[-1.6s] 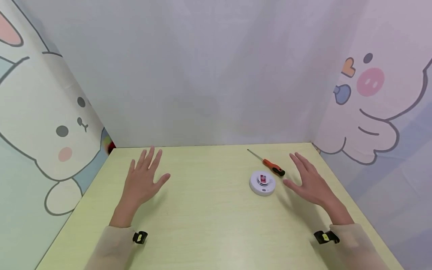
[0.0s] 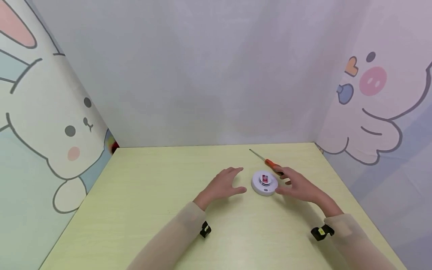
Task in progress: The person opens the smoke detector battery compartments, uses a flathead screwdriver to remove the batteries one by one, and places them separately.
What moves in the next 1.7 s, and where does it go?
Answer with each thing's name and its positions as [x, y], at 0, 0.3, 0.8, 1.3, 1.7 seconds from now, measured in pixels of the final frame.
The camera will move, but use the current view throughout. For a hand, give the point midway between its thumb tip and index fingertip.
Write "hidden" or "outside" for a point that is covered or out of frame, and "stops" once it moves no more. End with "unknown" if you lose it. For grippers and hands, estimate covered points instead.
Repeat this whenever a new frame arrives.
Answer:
left hand: [245, 180] [252, 183] [256, 184] stops

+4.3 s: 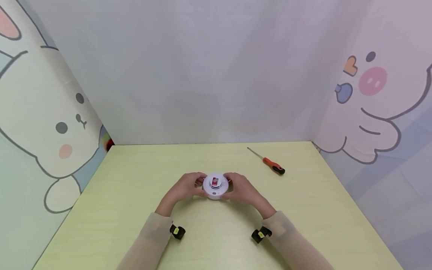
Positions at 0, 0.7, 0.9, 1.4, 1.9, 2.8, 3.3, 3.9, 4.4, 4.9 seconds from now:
right hand: [222, 189] [221, 190] [221, 190] [222, 189] [223, 186] [221, 189] [221, 188] [221, 187] [222, 182] [223, 180]

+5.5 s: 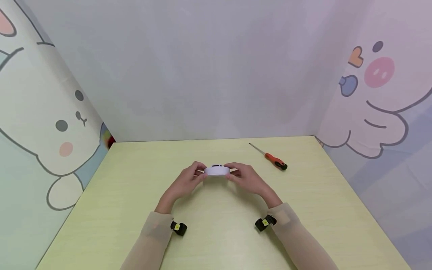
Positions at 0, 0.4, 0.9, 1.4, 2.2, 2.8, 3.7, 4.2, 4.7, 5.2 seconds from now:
round white smoke detector: [217, 171] [217, 170] [217, 171] [217, 172] [218, 174] [217, 176] stops

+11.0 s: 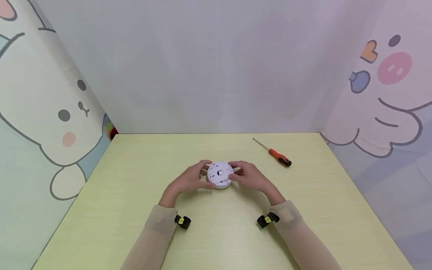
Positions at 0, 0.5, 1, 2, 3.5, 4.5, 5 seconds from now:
right hand: [228, 172] [228, 172] [229, 171] [227, 170] [220, 175] stops

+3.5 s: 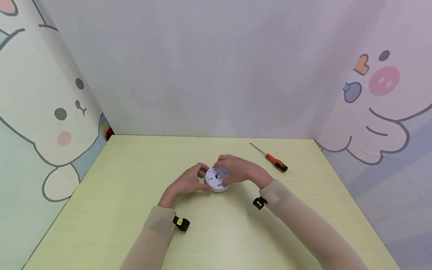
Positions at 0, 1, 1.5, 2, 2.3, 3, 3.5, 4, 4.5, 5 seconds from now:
white battery cover plate: [218, 176] [218, 176] [218, 176] [225, 172] [237, 168] [263, 164] [264, 170] [264, 173] stops
right hand: [218, 178] [216, 179] [217, 179] [227, 174] [240, 170] [267, 166] [267, 174] [267, 175] [267, 176] [272, 162]

